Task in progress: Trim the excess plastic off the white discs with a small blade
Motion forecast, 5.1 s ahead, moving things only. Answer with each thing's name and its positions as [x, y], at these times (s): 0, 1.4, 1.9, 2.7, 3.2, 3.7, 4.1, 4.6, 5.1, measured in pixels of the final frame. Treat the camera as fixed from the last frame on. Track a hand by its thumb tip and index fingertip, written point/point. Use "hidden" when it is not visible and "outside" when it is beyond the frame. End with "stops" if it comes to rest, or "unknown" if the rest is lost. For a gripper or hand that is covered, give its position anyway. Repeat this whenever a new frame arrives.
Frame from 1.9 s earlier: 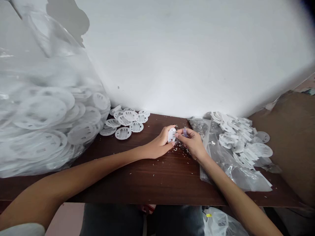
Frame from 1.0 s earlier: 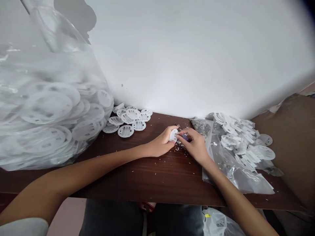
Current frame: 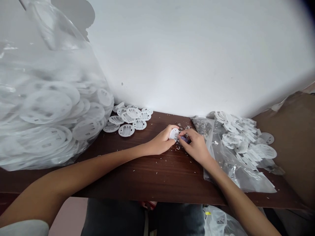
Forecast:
small purple-handled blade tool: [184, 138] [189, 135] [197, 132] [188, 133] stops
right hand: [181, 137]/[180, 137] [181, 135]/[182, 133] [198, 124]/[192, 126] [194, 132]/[190, 130] [193, 134]/[189, 133] [193, 134]/[189, 132] [189, 136]/[186, 134] [193, 133]/[190, 132] [189, 127]/[189, 133]

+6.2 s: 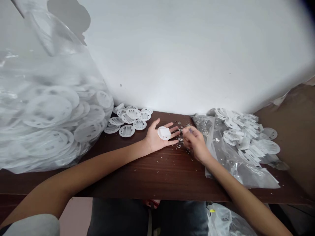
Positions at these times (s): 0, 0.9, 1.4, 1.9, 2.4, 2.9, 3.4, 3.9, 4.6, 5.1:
white slotted plastic disc: [164, 133] [168, 134] [169, 131] [170, 131] [170, 132] [171, 130] [168, 128] [172, 135] [178, 130] [176, 131]
small purple-handled blade tool: [190, 132] [183, 130] [181, 134] [181, 135] [178, 136] [180, 133] [182, 130] [183, 134] [188, 128] [186, 130]
left hand: [161, 119]/[173, 123] [175, 132]/[176, 126] [177, 128]/[177, 128] [178, 133]/[179, 130] [179, 134]/[179, 131] [178, 133]/[177, 130] [177, 130]/[176, 126] [176, 138]/[179, 129] [177, 139]/[177, 122] [178, 140]/[174, 124]
right hand: [184, 130]/[187, 135] [183, 133]/[183, 136] [181, 134]/[182, 136] [180, 137]/[181, 138] [179, 138]/[181, 139] [181, 139]/[175, 141] [182, 131]/[183, 131] [178, 133]/[182, 138] [184, 129]/[184, 134] [183, 131]/[183, 135]

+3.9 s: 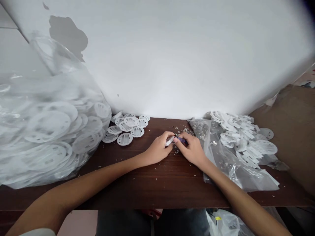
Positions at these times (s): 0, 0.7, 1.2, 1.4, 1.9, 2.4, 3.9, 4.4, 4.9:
white slotted plastic disc: [170, 141] [175, 136] [173, 137] [171, 133] [139, 108] hidden hidden hidden hidden
small purple-handled blade tool: [180, 140] [185, 134] [183, 135] [185, 132] [189, 131] [222, 123] [202, 127] [187, 137] [187, 132]
left hand: [174, 144]/[176, 135] [174, 145]/[173, 128] [175, 146]/[170, 130] [173, 142]/[170, 127] [146, 115]/[136, 104] [140, 118]/[136, 114] [169, 126]/[170, 124] [171, 131]/[172, 126] [172, 134]/[174, 127]
right hand: [175, 140]/[180, 143] [181, 135]/[181, 140] [180, 137]/[180, 141] [184, 133]/[183, 134] [188, 133]/[186, 127] [219, 121]/[225, 122] [195, 124]/[192, 126] [185, 137]/[181, 136] [188, 133]/[185, 131]

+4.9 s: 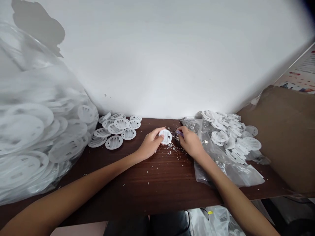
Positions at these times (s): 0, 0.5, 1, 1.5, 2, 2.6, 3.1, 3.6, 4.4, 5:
small purple-handled blade tool: [180, 133] [187, 130] [181, 133] [176, 135] [175, 137] [176, 135] [177, 141] [173, 143] [179, 137] [172, 147]
left hand: [164, 136]/[166, 128] [165, 138]/[167, 130] [168, 141]/[170, 133] [169, 142]/[170, 133] [168, 142]/[170, 133] [168, 139]/[170, 132] [168, 139]/[169, 138] [166, 136]/[166, 138] [156, 127]/[167, 135] [164, 136]/[164, 129]
right hand: [180, 134]/[178, 131] [179, 129]/[178, 132] [173, 134]/[173, 134] [173, 136]/[172, 138] [172, 138]/[170, 138] [172, 135]/[171, 138] [169, 139]/[172, 139] [168, 139]/[167, 140] [176, 138]/[174, 135] [174, 143]/[168, 137]

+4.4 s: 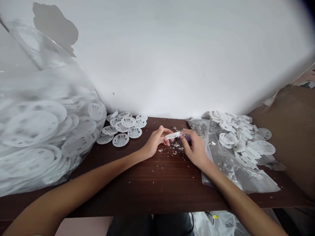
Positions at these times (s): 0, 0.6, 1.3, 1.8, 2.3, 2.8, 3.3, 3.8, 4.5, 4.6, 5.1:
white slotted plastic disc: [173, 136] [167, 136] [166, 136] [165, 135] [166, 136] [165, 135] [164, 133] [165, 131] [164, 131] [165, 132] [166, 133]
small purple-handled blade tool: [186, 137] [178, 147] [175, 139] [173, 139] [174, 137] [184, 135] [185, 137] [183, 138] [189, 132] stops
left hand: [162, 126]/[173, 134] [170, 136]/[170, 129] [171, 136]/[170, 129] [171, 138]/[170, 132] [171, 135]/[168, 130] [170, 135]/[166, 128] [168, 135]/[164, 126] [169, 133]/[167, 128] [167, 130]/[164, 127] [167, 131]/[165, 127] [169, 133]/[166, 129]
right hand: [182, 138]/[180, 135] [180, 143]/[174, 137] [176, 140]/[174, 138] [175, 142]/[174, 143] [177, 139]/[175, 139] [180, 135]/[183, 132] [183, 137]/[180, 137] [181, 139]/[181, 139] [183, 135]/[184, 134] [183, 135]/[184, 135] [183, 135]/[182, 134]

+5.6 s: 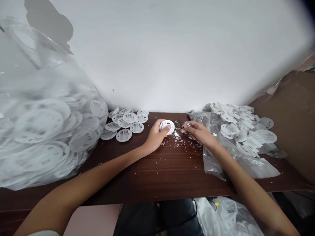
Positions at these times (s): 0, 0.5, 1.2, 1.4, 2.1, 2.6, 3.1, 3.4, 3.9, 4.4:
small purple-handled blade tool: [188, 125] [189, 129] [186, 128] [186, 128] [185, 132] [186, 132] [185, 134] [185, 134] [191, 130] [187, 129]
left hand: [171, 126]/[168, 123] [172, 129]/[176, 127] [175, 132]/[175, 130] [174, 131]/[175, 130] [174, 132]/[175, 132] [175, 133]/[176, 133] [174, 132]/[175, 133] [175, 133]/[176, 133] [170, 129]/[171, 130] [174, 137]/[177, 138]
right hand: [183, 126]/[184, 127] [183, 129]/[182, 127] [178, 130]/[179, 133] [179, 130]/[179, 131] [181, 133]/[180, 133] [181, 133]/[180, 133] [183, 134]/[181, 134] [184, 135]/[180, 134] [190, 130]/[187, 129] [184, 130]/[184, 129]

